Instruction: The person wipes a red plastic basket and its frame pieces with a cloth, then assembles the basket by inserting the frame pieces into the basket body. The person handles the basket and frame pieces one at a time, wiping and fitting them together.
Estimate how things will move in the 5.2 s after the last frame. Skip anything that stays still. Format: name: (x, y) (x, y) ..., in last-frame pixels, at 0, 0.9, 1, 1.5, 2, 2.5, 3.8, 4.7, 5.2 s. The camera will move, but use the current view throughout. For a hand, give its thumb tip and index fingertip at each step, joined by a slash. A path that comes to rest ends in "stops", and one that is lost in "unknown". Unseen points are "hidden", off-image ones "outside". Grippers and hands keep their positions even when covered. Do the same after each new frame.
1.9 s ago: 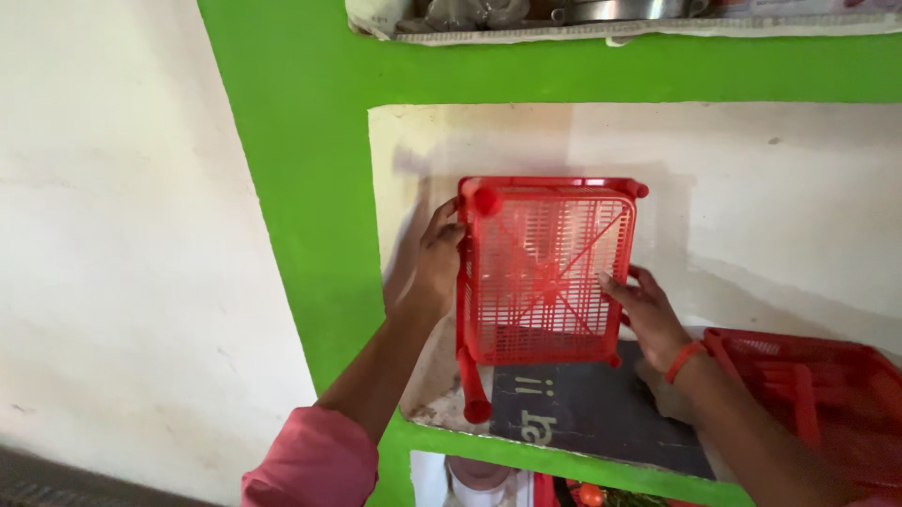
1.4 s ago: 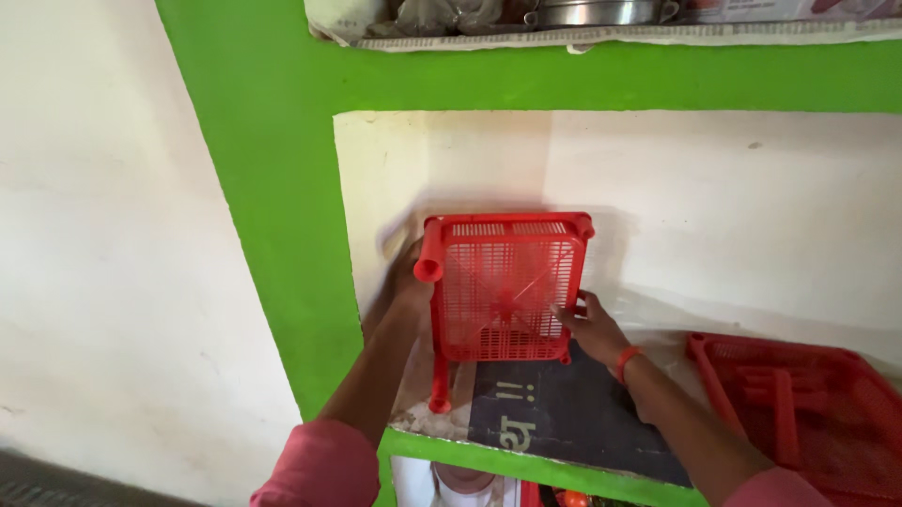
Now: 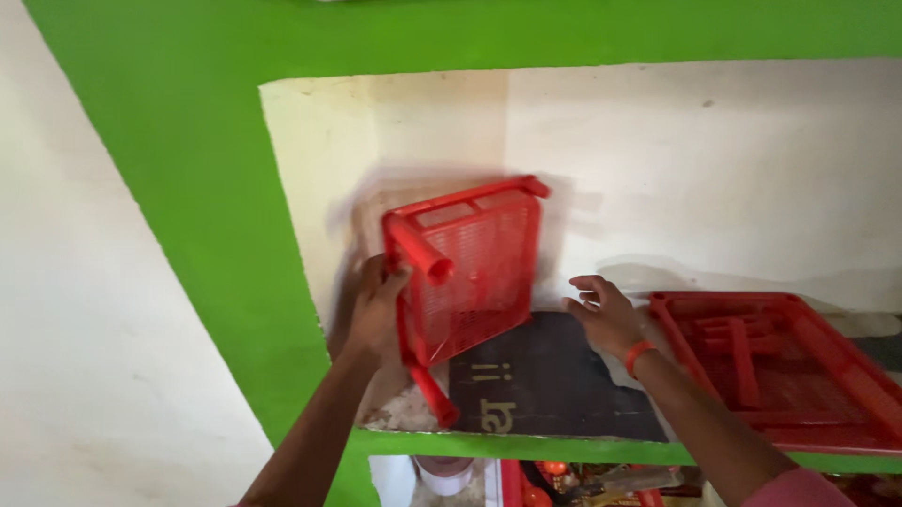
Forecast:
grey wiping cloth: hidden (619, 356) (621, 356) (626, 358) (634, 361) (642, 365) (570, 342) (590, 356) (582, 371)
red plastic leg tube: hidden hidden hidden hidden hidden (747, 356) (614, 342) (639, 346) (647, 344)
left hand: (401, 273)/(401, 264) (396, 315)/(378, 289) (400, 320)/(367, 284) (512, 381)/(497, 367) (609, 362)/(601, 347) (657, 396)/(632, 332) (562, 343)/(552, 329) (560, 338)/(584, 335) (556, 335)/(583, 340)
right hand: (566, 301)/(573, 284) (603, 371)/(610, 323) (602, 371)/(611, 322) (613, 353)/(621, 314) (767, 351)/(751, 324) (760, 372)/(759, 345) (623, 352)/(610, 345) (654, 351)/(638, 345) (663, 347)/(635, 340)

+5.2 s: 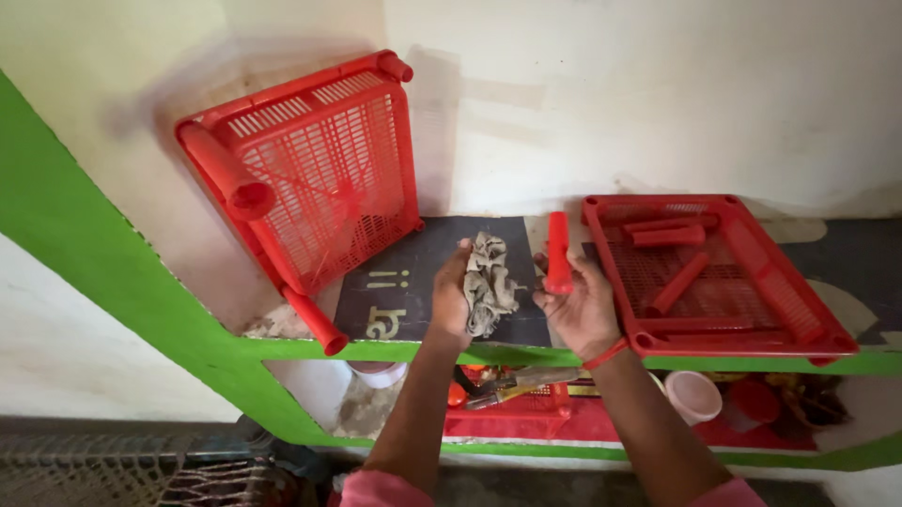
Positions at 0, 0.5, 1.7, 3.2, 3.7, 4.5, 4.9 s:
grey wiping cloth: (488, 283) (473, 269) (499, 237) (519, 275) (482, 309) (466, 290) (473, 315)
red plastic leg tube: (558, 252) (542, 252) (507, 267) (483, 291) (457, 280) (446, 278) (455, 275)
left hand: (462, 245)/(492, 250) (429, 240)/(471, 236) (479, 259)/(466, 248) (496, 267)/(494, 261) (431, 246)/(463, 246) (422, 245)/(456, 239) (435, 245)/(459, 247)
right hand: (573, 255)/(547, 248) (555, 249)/(533, 255) (502, 276)/(504, 278) (508, 279)/(513, 246) (492, 324)/(465, 285) (471, 296)/(453, 269) (492, 328)/(456, 302)

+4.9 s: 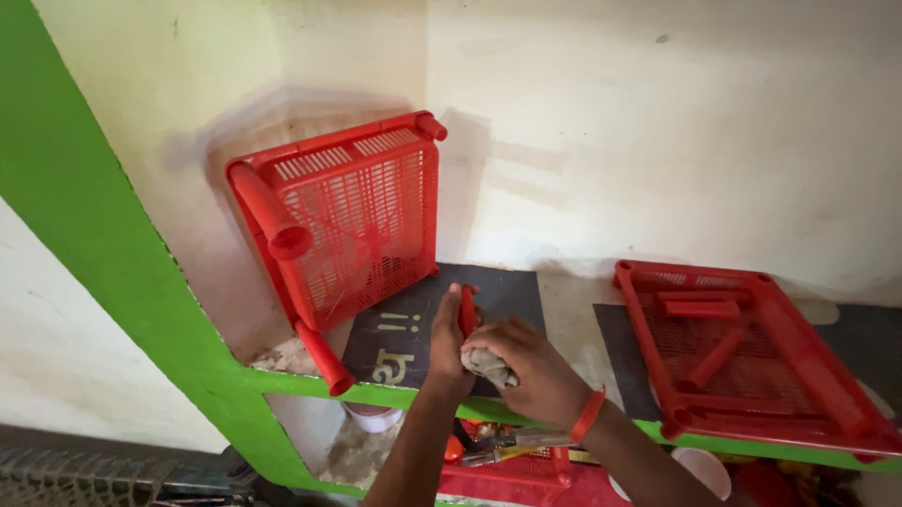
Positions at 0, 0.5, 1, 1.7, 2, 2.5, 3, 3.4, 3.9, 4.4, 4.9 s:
grey wiping cloth: (488, 365) (504, 352) (494, 363) (499, 349) (486, 366) (496, 347) (500, 351) (480, 359) (483, 313) (485, 320) (489, 343)
right hand: (503, 379)/(471, 350) (503, 363)/(487, 333) (505, 377)/(477, 344) (489, 354)/(482, 328) (498, 381)/(473, 345) (486, 351)/(484, 327) (485, 355)/(486, 330) (491, 369)/(473, 338) (481, 325)/(476, 293) (486, 326)/(485, 300) (488, 347)/(485, 319)

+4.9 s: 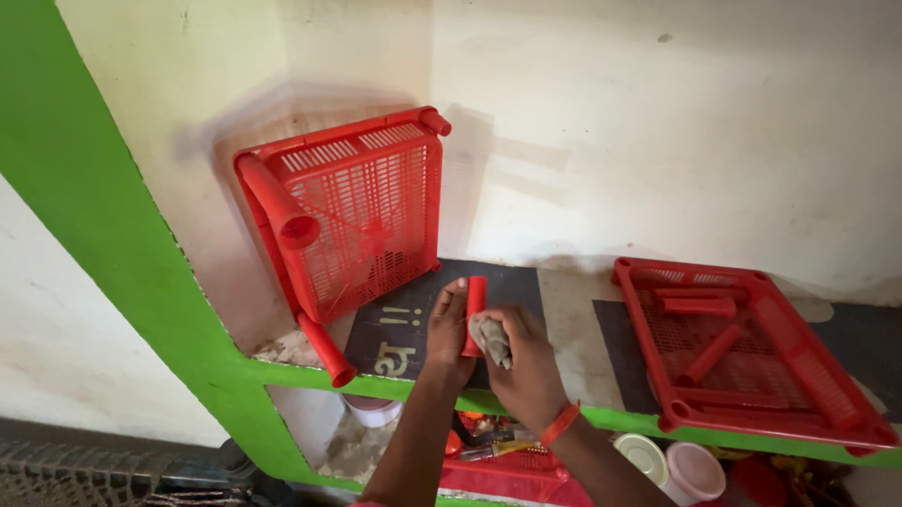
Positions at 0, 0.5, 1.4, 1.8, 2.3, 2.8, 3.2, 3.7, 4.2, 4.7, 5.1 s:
red plastic basket with legs attached: (352, 221) (352, 221) (352, 221) (352, 221) (352, 221) (352, 221) (352, 221) (352, 221) (352, 221) (372, 229) (371, 227)
grey wiping cloth: (490, 338) (500, 282) (479, 348) (501, 333) (510, 304) (503, 303) (520, 340) (584, 306) (575, 317) stops
red plastic leg tube: (475, 314) (481, 309) (467, 303) (469, 304) (481, 301) (476, 308) (467, 305) (478, 308) (529, 275) (550, 221) (503, 163)
left hand: (460, 282)/(467, 287) (469, 286)/(485, 285) (450, 286)/(475, 285) (450, 284)/(472, 281) (472, 282)/(478, 268) (462, 286)/(485, 283) (455, 286)/(477, 288) (457, 295)/(472, 287) (518, 269)/(523, 271) (430, 126)/(398, 101) (395, 146)/(389, 110)
right hand: (489, 343)/(487, 314) (497, 285)/(499, 260) (486, 358)/(468, 333) (486, 329)/(486, 314) (497, 295)/(505, 280) (492, 297)/(500, 280) (508, 343)/(504, 321) (553, 343)/(554, 303) (530, 299)/(538, 260) (543, 236)/(560, 204) (498, 178)/(505, 150)

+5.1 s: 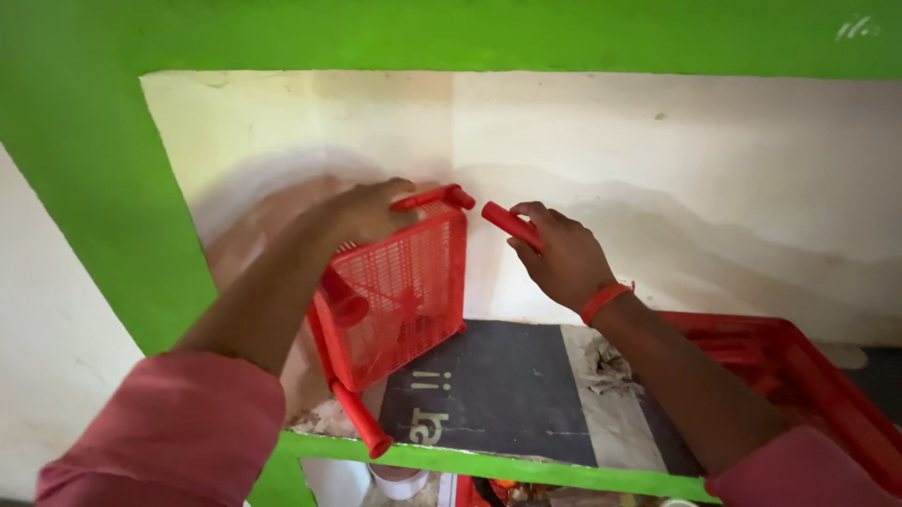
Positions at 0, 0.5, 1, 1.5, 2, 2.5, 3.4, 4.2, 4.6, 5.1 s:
red plastic basket with legs attached: (397, 292) (408, 309) (465, 357) (474, 357) (466, 319) (469, 320) (476, 319) (484, 316) stops
red plastic leg tube: (516, 228) (514, 221) (517, 233) (541, 227) (536, 268) (529, 325) (532, 328) (537, 324) (527, 334) (529, 342)
left hand: (416, 217)/(409, 186) (424, 217)/(426, 218) (456, 262)/(453, 259) (456, 303)/(445, 240) (446, 327)/(427, 274) (425, 307)/(447, 291) (440, 301)/(474, 329) (454, 306)/(494, 325) (465, 293)/(488, 304) (466, 292)/(493, 306)
right hand: (512, 241)/(517, 216) (520, 238)/(520, 207) (515, 249)/(505, 220) (545, 248)/(525, 209) (542, 290)/(529, 261) (526, 343)/(513, 302) (519, 351)/(514, 307) (521, 340)/(518, 328) (527, 355)/(514, 307) (516, 366)/(507, 317)

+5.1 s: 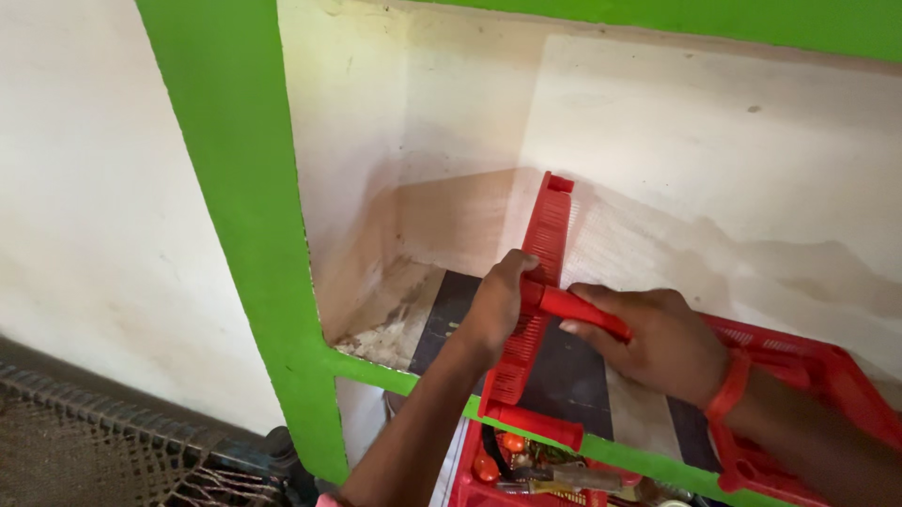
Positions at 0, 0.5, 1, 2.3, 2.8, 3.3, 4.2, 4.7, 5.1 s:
red plastic basket with legs attached: (533, 293) (535, 294) (537, 292) (544, 288) (601, 262) (571, 227) (528, 279) (519, 272) (521, 268)
red plastic leg tube: (585, 313) (581, 309) (581, 310) (604, 323) (606, 431) (568, 367) (561, 301) (554, 299) (564, 295)
left hand: (526, 256)/(550, 276) (527, 257)/(551, 285) (531, 260)/(555, 278) (567, 199)/(570, 214) (608, 265)/(611, 242) (544, 345)/(543, 325) (514, 327)/(518, 306) (504, 349)/(507, 321) (489, 334)/(469, 314)
right hand: (568, 333)/(566, 286) (574, 302)/(563, 335) (567, 333)/(583, 288) (620, 218)/(571, 253) (692, 175)/(622, 208) (628, 211)/(581, 226) (569, 243)/(548, 254) (557, 271)/(542, 274) (587, 291)/(571, 297)

